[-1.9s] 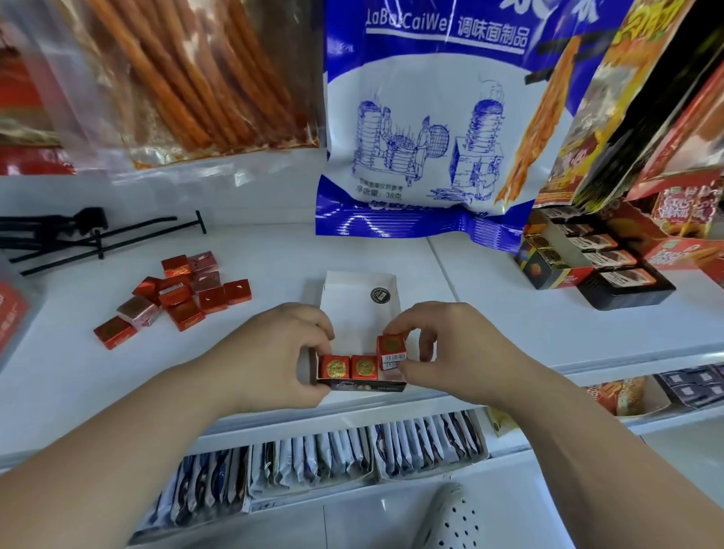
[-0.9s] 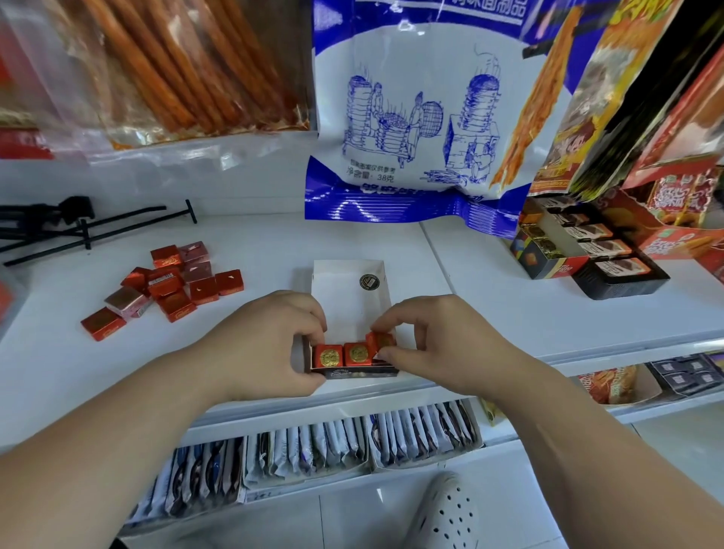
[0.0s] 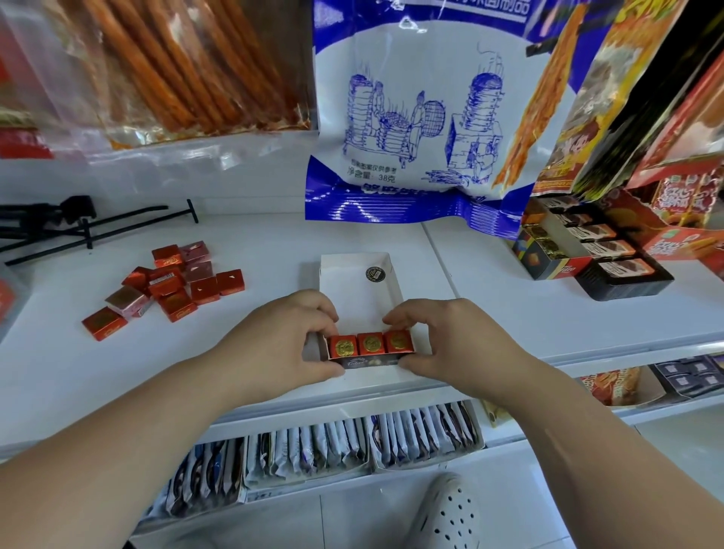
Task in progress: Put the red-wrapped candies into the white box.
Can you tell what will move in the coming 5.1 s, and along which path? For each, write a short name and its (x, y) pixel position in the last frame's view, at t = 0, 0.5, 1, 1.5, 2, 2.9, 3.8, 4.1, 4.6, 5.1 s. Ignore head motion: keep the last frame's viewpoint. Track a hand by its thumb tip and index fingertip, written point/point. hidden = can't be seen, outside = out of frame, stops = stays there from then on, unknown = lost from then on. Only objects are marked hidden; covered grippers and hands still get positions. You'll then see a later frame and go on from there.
white cardboard box: (362, 308) (320, 293) (320, 293) (320, 293) (320, 293) (320, 293) (320, 293) (320, 293) (347, 297) (343, 322)
red-wrapped candy: (398, 341) (386, 337) (372, 333) stops
red-wrapped candy: (104, 324) (104, 324) (104, 324) (122, 366) (172, 388) (198, 385) (262, 337) (316, 320) (363, 320) hidden
red-wrapped candy: (230, 282) (230, 282) (230, 282) (257, 315) (246, 348) (245, 375) (285, 332) (331, 318) (374, 307) (338, 340)
left hand: (345, 370)/(344, 341) (258, 314)/(251, 287) (115, 344)/(106, 294) (168, 380)/(115, 362) (171, 409)/(169, 381) (200, 403)/(198, 370) (276, 357)/(265, 330) (326, 344)/(320, 318) (357, 365)/(341, 303) (335, 399)/(336, 322)
right hand: (401, 360)/(383, 319) (309, 332)/(308, 294) (213, 335)/(226, 260) (234, 332)/(232, 304) (227, 369)/(216, 342) (228, 398)/(238, 358) (282, 353)/(280, 312) (329, 338)/(323, 302) (365, 323)/(368, 295) (334, 355)/(330, 328)

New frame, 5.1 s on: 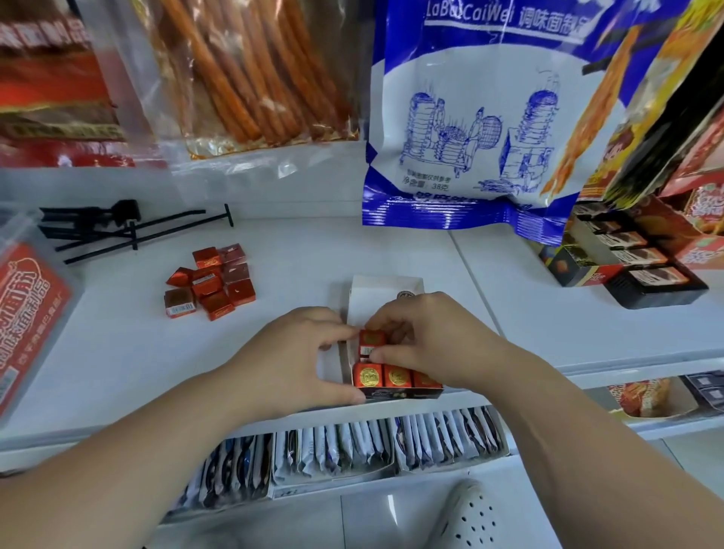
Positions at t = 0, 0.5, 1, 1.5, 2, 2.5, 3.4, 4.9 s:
white cardboard box: (385, 323) (385, 329) (389, 326) (399, 294) stops
red-wrapped candy: (372, 341) (370, 345) (371, 322) stops
pink-wrapped candy: (180, 301) (180, 301) (180, 301) (180, 301) (181, 301) (211, 326) (234, 342) (234, 342)
red-wrapped candy: (241, 292) (241, 292) (241, 292) (257, 302) (272, 311) (287, 321) (284, 350) (336, 356)
red-wrapped candy: (207, 282) (207, 282) (207, 282) (207, 282) (207, 282) (207, 282) (206, 280) (282, 366)
left hand: (371, 399)/(368, 324) (368, 393)/(366, 313) (369, 390)/(365, 307) (294, 331)/(288, 295) (180, 318)/(188, 286) (221, 340)/(216, 323) (192, 317)/(219, 290) (292, 380)/(286, 359)
right hand: (368, 356)/(363, 329) (368, 403)/(365, 332) (368, 401)/(363, 321) (329, 346)/(338, 274) (220, 352)/(224, 278) (273, 328)/(269, 312) (286, 363)/(267, 348) (315, 374)/(317, 351)

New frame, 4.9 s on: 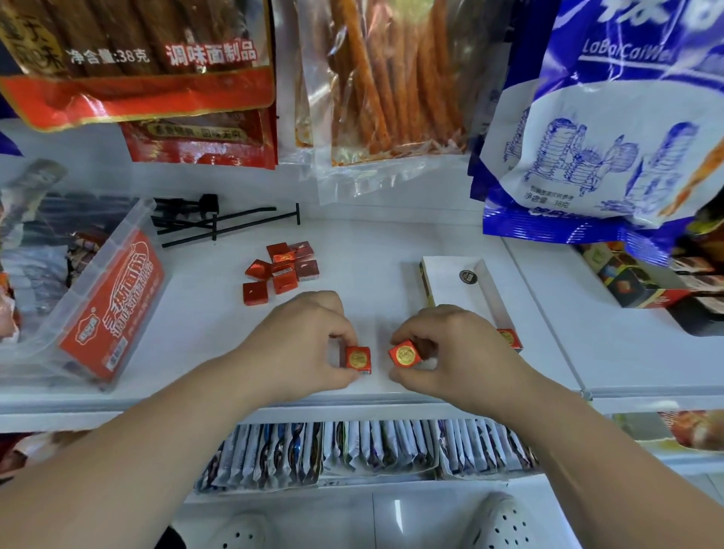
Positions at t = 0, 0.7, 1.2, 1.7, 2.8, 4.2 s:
white cardboard box: (464, 297) (464, 297) (464, 297) (464, 297) (478, 332) (468, 306)
red-wrapped candy: (405, 354) (399, 348) (446, 329) (509, 301) (483, 349) (474, 334)
red-wrapped candy: (358, 359) (382, 351) (425, 331) (492, 307) hidden hidden
left hand: (367, 373)/(360, 353) (391, 370)/(387, 348) (435, 353)/(427, 328) (474, 348)/(446, 288) (462, 393)/(442, 318) (275, 283)/(274, 258)
right hand: (390, 370)/(391, 348) (394, 365)/(387, 339) (438, 351)/(441, 323) (495, 318)/(508, 293) (492, 399)/(468, 322) (348, 353)/(349, 321)

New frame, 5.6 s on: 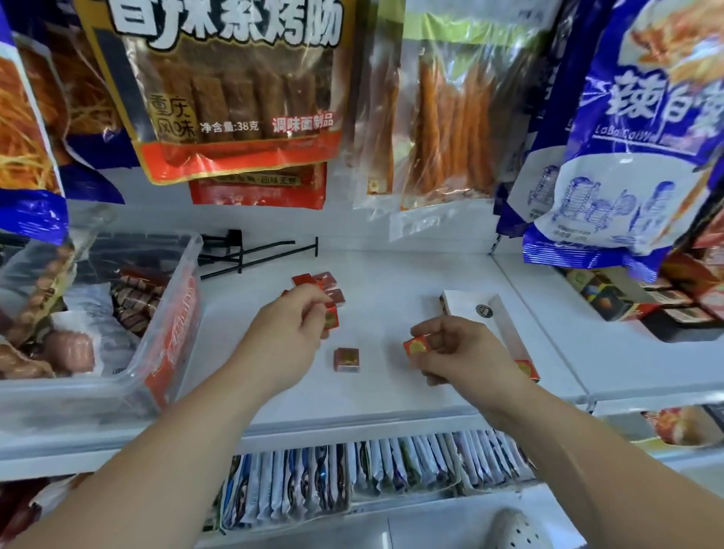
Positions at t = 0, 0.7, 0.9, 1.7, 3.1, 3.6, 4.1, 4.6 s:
white cardboard box: (486, 326) (486, 326) (486, 326) (486, 326) (496, 323) (495, 347) stops
red-wrapped candy: (417, 346) (456, 370) (456, 377) (442, 378) (543, 331) (511, 355) (497, 355) (494, 353)
red-wrapped candy: (329, 318) (413, 378) (409, 376) (411, 378) (532, 339) hidden hidden hidden
left hand: (321, 301)/(336, 304) (420, 373)/(421, 362) (414, 365)/(421, 357) (419, 386)/(416, 365) (534, 380)/(479, 334) (490, 406)/(456, 353) (475, 404)/(457, 341) (469, 403)/(456, 338)
right hand: (412, 355)/(411, 337) (444, 379)/(455, 364) (443, 378)/(462, 372) (439, 390)/(450, 375) (539, 339)/(543, 319) (514, 368)/(508, 340) (501, 369)/(496, 346) (497, 368)/(498, 345)

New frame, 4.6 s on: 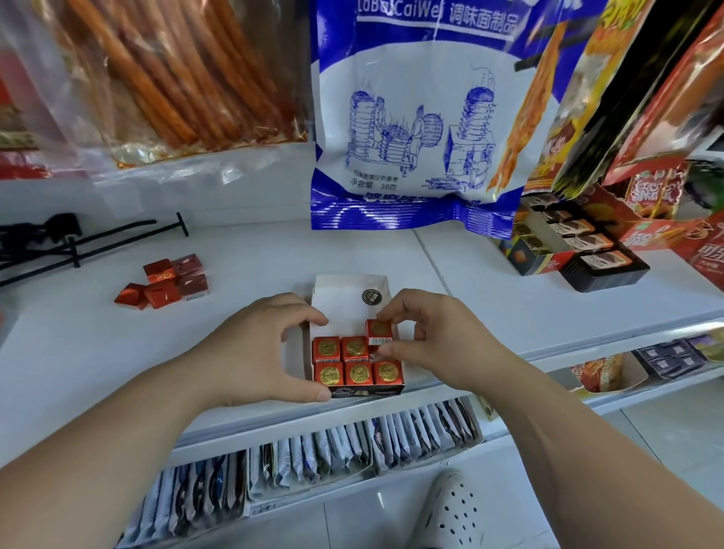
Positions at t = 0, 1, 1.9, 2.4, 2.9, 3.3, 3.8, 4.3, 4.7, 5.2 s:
white cardboard box: (354, 333) (370, 312) (346, 302) stops
red-wrapped candy: (379, 331) (399, 324) stops
red-wrapped candy: (131, 295) (131, 295) (135, 326) (125, 327) (135, 332) (202, 351) (270, 365) (257, 375) (253, 370) (335, 331)
red-wrapped candy: (162, 293) (162, 293) (162, 293) (188, 294) (226, 337) (277, 336) (311, 342) (278, 358) (268, 365) (347, 324)
left hand: (331, 398)/(333, 320) (361, 383)/(356, 303) (146, 335)/(145, 315) (100, 331)/(148, 305) (147, 350)/(154, 329) (213, 376)/(218, 338) (293, 389)/(289, 349) (258, 395)/(263, 351) (266, 392)/(258, 365) (337, 377)/(338, 298)
right hand: (378, 349)/(379, 322) (389, 365)/(378, 298) (167, 318)/(167, 271) (179, 300)/(170, 299) (223, 347)/(216, 314) (275, 358)/(275, 318) (304, 359)/(305, 330) (268, 376)/(276, 344) (262, 384)/(262, 348) (344, 345)/(344, 310)

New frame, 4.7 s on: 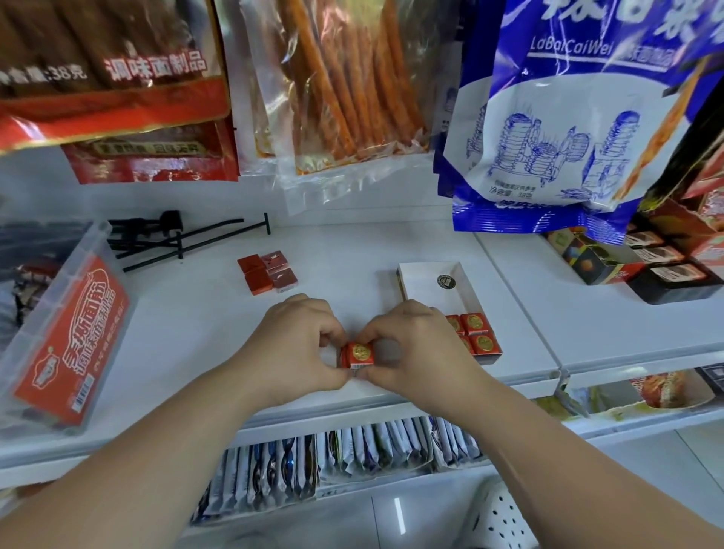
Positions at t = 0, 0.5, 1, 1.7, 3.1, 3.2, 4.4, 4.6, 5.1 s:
white cardboard box: (445, 303) (445, 303) (458, 317) (463, 339) (462, 315) stops
red-wrapped candy: (345, 358) (431, 324) (474, 307) hidden hidden hidden hidden hidden hidden
red-wrapped candy: (361, 354) (437, 320) (478, 300) (437, 329) (427, 316) (427, 316) hidden hidden hidden
red-wrapped candy: (259, 282) (259, 282) (259, 282) (259, 282) (256, 305) (259, 308) (347, 303) (345, 308) (359, 295)
red-wrapped candy: (251, 265) (251, 265) (251, 265) (251, 265) (251, 265) (251, 265) (258, 282) (257, 275) (333, 290)
left hand: (359, 378)/(347, 354) (433, 368)/(422, 296) (456, 370)/(429, 295) (434, 400)/(436, 321) (262, 312)/(262, 294) (268, 311)/(266, 297) (256, 288)/(261, 277) (253, 275)/(261, 254) (321, 294)/(339, 271)
right hand: (355, 371)/(353, 339) (433, 340)/(433, 308) (471, 314)/(472, 291) (444, 330)/(439, 310) (288, 375)/(290, 327) (288, 377)/(286, 330) (343, 317)/(340, 292) (344, 322)/(340, 295) (356, 312)/(358, 276)

